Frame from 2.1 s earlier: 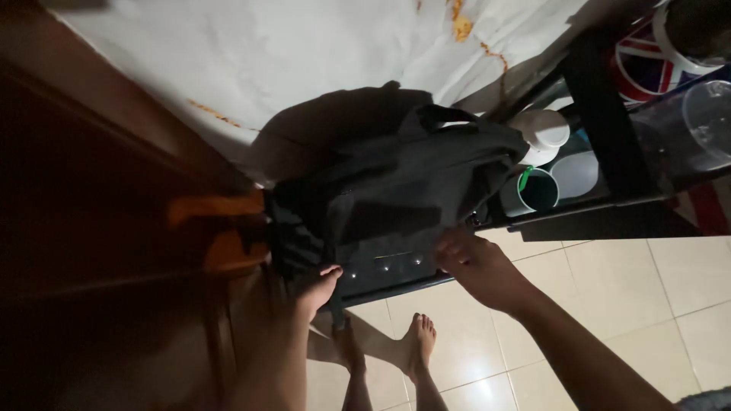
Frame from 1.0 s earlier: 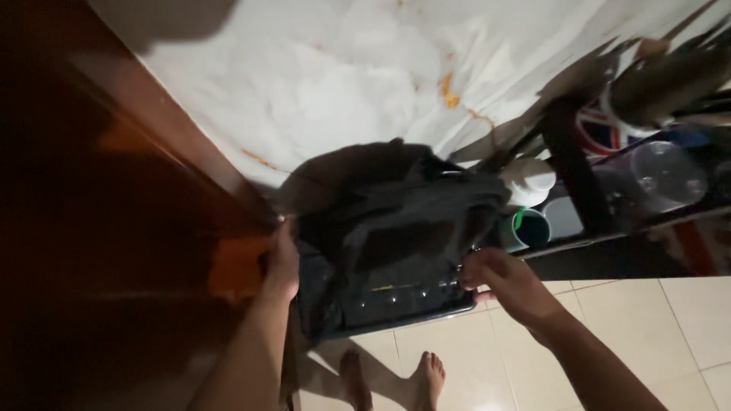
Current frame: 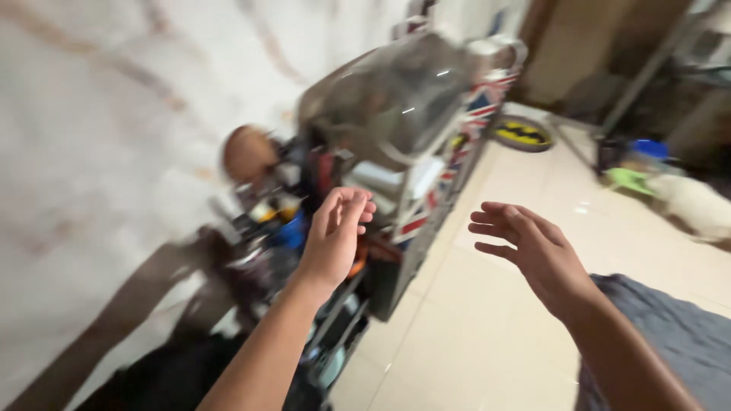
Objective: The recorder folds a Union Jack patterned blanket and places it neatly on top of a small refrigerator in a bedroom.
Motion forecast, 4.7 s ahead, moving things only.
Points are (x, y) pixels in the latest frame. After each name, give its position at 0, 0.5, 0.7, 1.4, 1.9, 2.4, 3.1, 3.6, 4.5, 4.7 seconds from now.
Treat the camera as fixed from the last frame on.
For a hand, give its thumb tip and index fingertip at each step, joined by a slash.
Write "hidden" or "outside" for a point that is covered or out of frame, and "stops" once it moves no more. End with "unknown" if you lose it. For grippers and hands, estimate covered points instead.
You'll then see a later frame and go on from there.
left hand: (359, 198)/(369, 201) (619, 128)/(620, 144) outside outside outside outside unknown
right hand: (514, 210)/(483, 208) outside outside outside outside unknown

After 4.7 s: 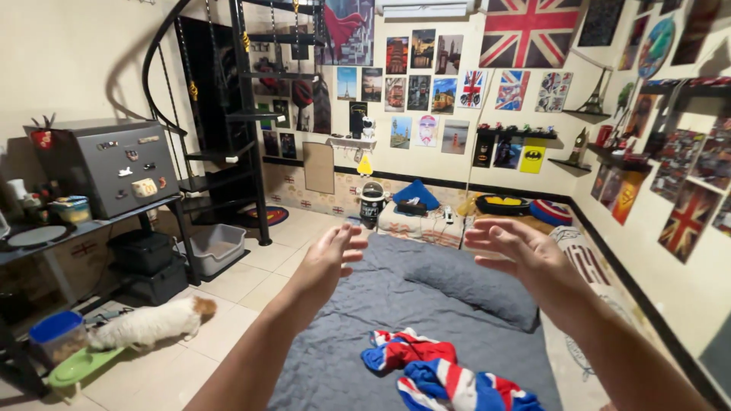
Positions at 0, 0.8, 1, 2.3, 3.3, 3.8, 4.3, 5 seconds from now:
Union Jack fleece blanket: (445, 377) (445, 377) (445, 377) (445, 377) (445, 377) (534, 375) (536, 374) (539, 327)
left hand: (346, 230)/(361, 233) (385, 289)/(393, 296) (418, 293)/(423, 298) (496, 356)/(499, 364) outside/(490, 404) (496, 408)/(510, 391) (503, 387)/(500, 384) (491, 299)/(493, 296)
right hand: (496, 230)/(475, 226) (556, 349)/(541, 346) (601, 371)/(583, 367) outside outside outside outside (570, 371)/(584, 369)

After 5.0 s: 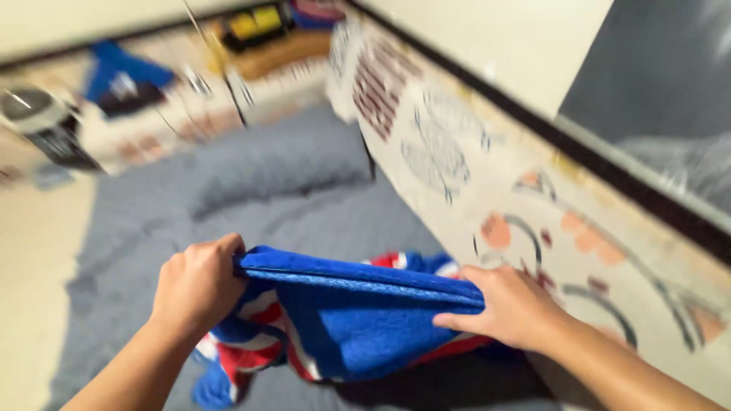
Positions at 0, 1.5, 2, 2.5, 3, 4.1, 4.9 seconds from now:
Union Jack fleece blanket: (348, 320) (241, 67) outside outside outside hidden outside

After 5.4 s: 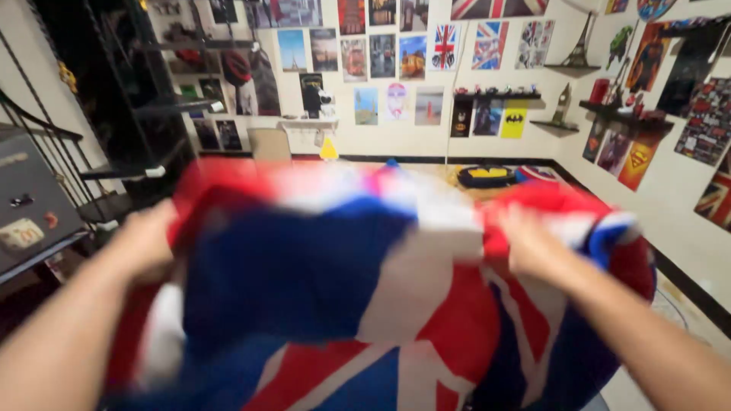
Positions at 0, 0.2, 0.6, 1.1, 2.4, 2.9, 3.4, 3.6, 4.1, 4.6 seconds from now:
Union Jack fleece blanket: (377, 297) (383, 366) (450, 224) (450, 316) (502, 364) (483, 302) (472, 352) (470, 369) (499, 365) (529, 391)
left hand: (201, 243)/(193, 215) (187, 320)/(204, 306) (283, 154)/(256, 121) (328, 169)/(326, 157) (354, 247)/(360, 237) (361, 305)/(370, 288) (332, 266)/(338, 249) (331, 278)/(333, 271) (471, 299)/(454, 254) (532, 370)/(501, 352)
right hand: (515, 245)/(491, 215) (557, 311)/(546, 303) (587, 280)/(593, 281) (652, 278)/(643, 278) (704, 275)/(695, 277) (683, 404)/(676, 403) (666, 281)/(652, 271) (673, 290)/(666, 288) (580, 264)/(574, 262) (511, 280)/(511, 276)

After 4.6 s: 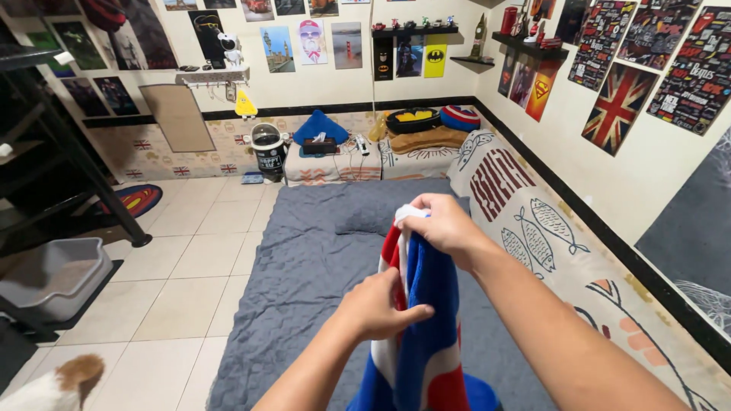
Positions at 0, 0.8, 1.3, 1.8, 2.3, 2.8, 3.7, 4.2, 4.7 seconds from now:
Union Jack fleece blanket: (420, 325) (387, 319) (401, 317) (374, 330) (321, 355) (318, 328) (309, 371) (289, 409) (287, 336)
left hand: (423, 306)/(398, 294) (366, 203)/(370, 218) (405, 261)/(387, 222) (319, 241)/(321, 237) (123, 272)/(147, 279) (153, 307)/(131, 309) (176, 317)/(162, 315) (143, 332)/(155, 336) (185, 340)/(179, 297)
right hand: (400, 223)/(402, 220) (404, 337)/(417, 286) (421, 209)/(415, 210) (395, 277)/(384, 253) (449, 297)/(448, 294) (472, 174)/(470, 187) (480, 250)/(480, 264) (445, 347)/(444, 347) (419, 286)/(426, 266)

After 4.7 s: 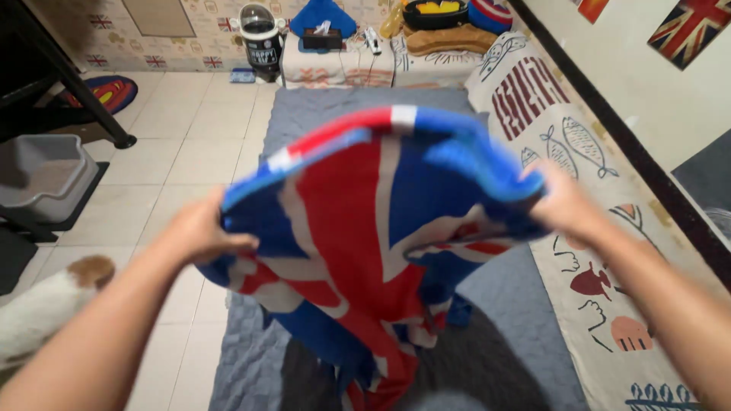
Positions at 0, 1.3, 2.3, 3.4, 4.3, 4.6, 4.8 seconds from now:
Union Jack fleece blanket: (365, 245) (421, 14) (439, 218) (438, 228) (459, 239) (469, 235) (468, 238)
left hand: (253, 246)/(236, 200) (177, 75)/(171, 60) (337, 134)/(330, 127) (440, 189)/(421, 144) (511, 180)/(508, 168) (521, 155)/(517, 145) (524, 178)/(529, 163)
right hand: (514, 200)/(521, 178) outside (555, 161)/(566, 160) (564, 248)/(555, 243) (528, 204)/(502, 219) (528, 196)/(514, 209) (530, 204)/(517, 206)

